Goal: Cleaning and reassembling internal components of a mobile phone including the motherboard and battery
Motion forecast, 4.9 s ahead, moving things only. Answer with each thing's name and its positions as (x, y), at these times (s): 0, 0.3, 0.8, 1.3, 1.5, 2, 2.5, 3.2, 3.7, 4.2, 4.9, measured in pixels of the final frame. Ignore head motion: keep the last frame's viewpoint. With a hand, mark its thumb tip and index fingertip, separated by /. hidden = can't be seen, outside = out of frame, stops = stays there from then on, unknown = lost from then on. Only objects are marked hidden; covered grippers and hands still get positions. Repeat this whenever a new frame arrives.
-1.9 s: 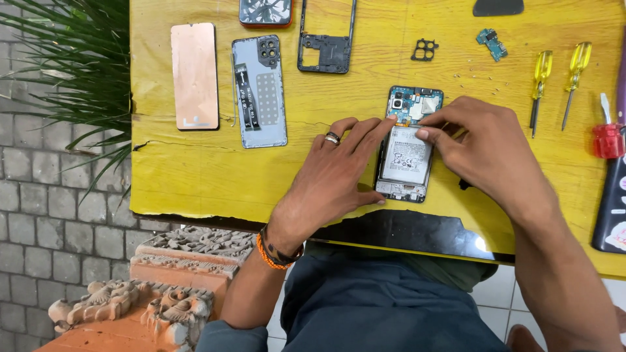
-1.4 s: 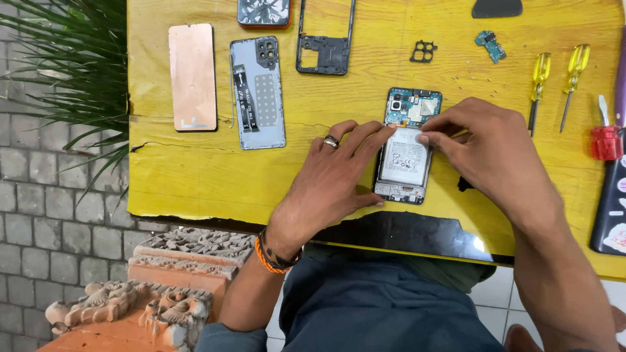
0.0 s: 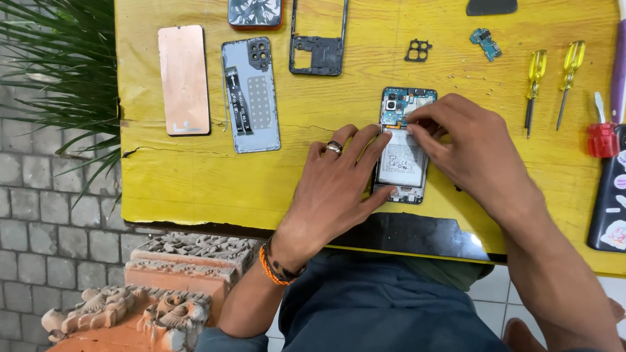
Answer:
left hand: (391, 188)/(387, 134) (389, 180)/(386, 125) (392, 187)/(380, 135) (386, 180)/(383, 140) (389, 180)/(384, 139) (397, 181)/(385, 127) (400, 179)/(386, 118) (398, 168)/(384, 123) (396, 172)/(380, 123) (400, 175)/(384, 120) (403, 184)/(398, 111)
right hand: (411, 130)/(410, 121) (414, 128)/(411, 120) (415, 129)/(414, 120) (416, 131)/(413, 122) (416, 131)/(413, 122) (418, 127)/(413, 119) (411, 134)/(403, 124) (407, 130)/(400, 121) (401, 123)/(397, 119) (440, 87)/(434, 84) (478, 64)/(473, 59)

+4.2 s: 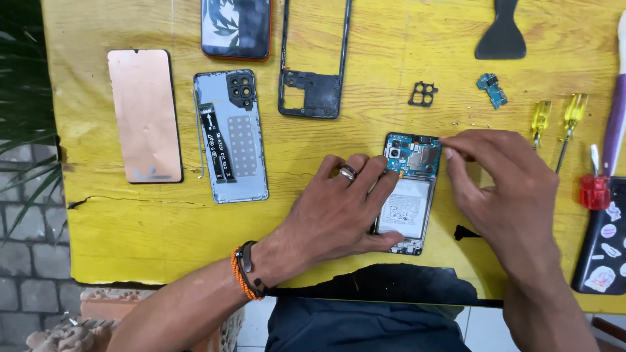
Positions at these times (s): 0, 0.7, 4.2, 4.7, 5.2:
small black camera bracket: (423, 94) (423, 94) (423, 94) (430, 103) (413, 150)
yellow-handled screwdriver: (538, 132) hidden hidden (584, 128) (565, 131)
left hand: (405, 234)/(389, 176) (406, 241)/(404, 166) (416, 110)/(434, 83) (431, 104)/(436, 103) (412, 153)/(421, 141)
right hand: (450, 144)/(444, 142) (492, 125)/(491, 124) (545, 95)/(580, 136) (571, 94)/(564, 97) (421, 162)/(424, 141)

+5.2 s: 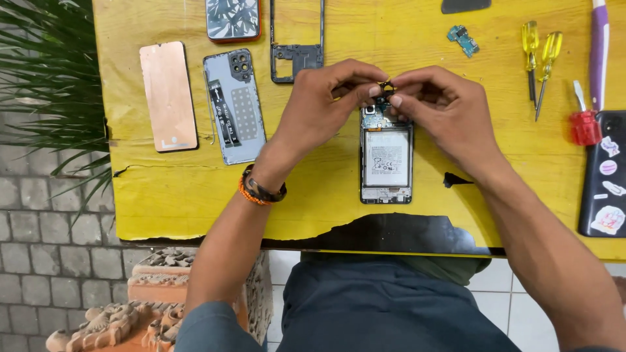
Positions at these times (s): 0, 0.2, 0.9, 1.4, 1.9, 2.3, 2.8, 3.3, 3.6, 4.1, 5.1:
small black camera bracket: (385, 94) (382, 96) (381, 97) (382, 98) (387, 97) (388, 94) (388, 99) (389, 96) (384, 98) (381, 101) (375, 102)
left hand: (379, 90)/(386, 79) (369, 88)/(381, 79) (374, 101)/(380, 82) (370, 92)/(378, 74) (380, 107)/(389, 75) (377, 99)/(381, 69) (378, 104)/(389, 73) (379, 102)/(385, 85) (375, 107)/(378, 85) (379, 112)/(383, 83) (368, 116)/(370, 93)
right hand: (392, 102)/(394, 84) (394, 99)/(392, 86) (391, 98)/(392, 78) (395, 97)/(395, 85) (400, 90)/(398, 80) (403, 89)/(402, 80) (402, 88)/(397, 74) (399, 88)/(394, 79) (393, 93)/(391, 78) (399, 92)/(393, 86) (388, 99)/(387, 85)

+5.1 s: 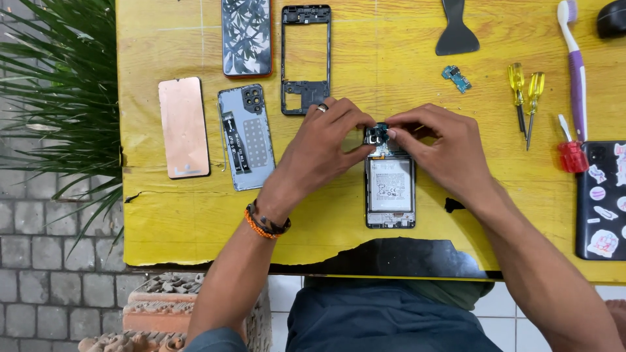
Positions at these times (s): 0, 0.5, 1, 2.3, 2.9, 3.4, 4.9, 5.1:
left hand: (372, 146)/(373, 126) (378, 142)/(380, 123) (388, 142)/(397, 128) (377, 143)/(374, 125) (372, 146)/(374, 129) (371, 147)/(372, 130) (366, 143)/(370, 131) (366, 142)/(369, 131)
right hand: (390, 131)/(388, 119) (389, 136)/(387, 120) (395, 138)/(394, 117) (399, 125)/(398, 116) (391, 138)/(387, 132) (389, 137)/(388, 129) (386, 139)/(387, 126) (389, 139)/(386, 133)

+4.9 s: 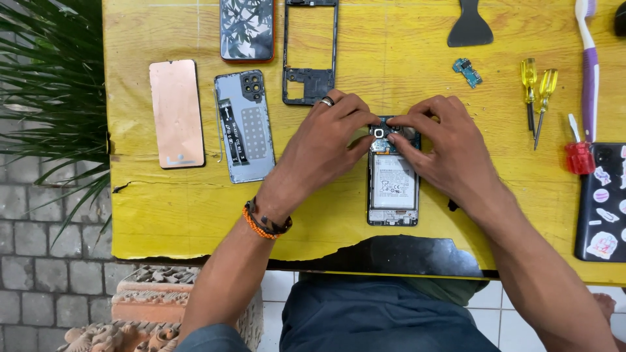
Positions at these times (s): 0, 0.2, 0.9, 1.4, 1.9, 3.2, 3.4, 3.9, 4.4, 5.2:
small blue circuit board: (468, 72) (468, 72) (468, 72) (468, 72) (468, 72) (456, 72) (458, 74) (416, 189) (410, 231) (416, 237)
left hand: (371, 137)/(376, 125) (371, 136)/(375, 125) (230, 139)/(219, 121) (249, 166)/(233, 150) (238, 154)/(226, 140) (312, 206)/(333, 192) (315, 207)/(337, 194) (390, 227)/(390, 200) (395, 234)/(393, 229) (412, 252)/(409, 231)
right hand: (392, 134)/(393, 120) (395, 134)/(392, 128) (416, 117)/(412, 113) (457, 93)/(453, 91) (458, 91)/(452, 90) (458, 79)/(469, 75) (463, 81)/(476, 66) (427, 205)/(440, 177) (422, 227)/(437, 222) (420, 244)/(420, 222)

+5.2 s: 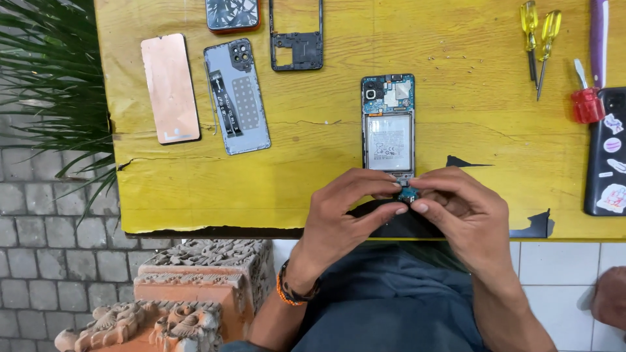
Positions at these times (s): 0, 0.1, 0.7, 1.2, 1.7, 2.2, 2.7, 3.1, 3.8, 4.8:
small blue circuit board: (408, 194) (406, 197) (401, 194) (394, 182) (394, 180) (394, 181) (393, 180) (393, 180) (395, 179) (400, 180)
yellow-handled screwdriver: (546, 53) (546, 53) (546, 53) (546, 53) (546, 53) (546, 53) (546, 53) (546, 53) (546, 53) (583, 21)
left hand: (403, 207)/(399, 185) (404, 205)/(402, 177) (399, 208)/(401, 183) (367, 189)/(368, 170) (379, 184)/(379, 174) (385, 185)/(380, 176) (385, 184)/(379, 176) (384, 184)/(378, 177) (387, 184)/(384, 183) (385, 187)/(385, 185)
right hand: (414, 202)/(414, 181) (410, 199)/(408, 180) (417, 191)/(422, 174) (416, 183)/(420, 174) (411, 176)/(415, 172) (405, 181)/(410, 172) (406, 181)/(408, 177) (407, 181)/(407, 177) (406, 183)/(405, 180) outside

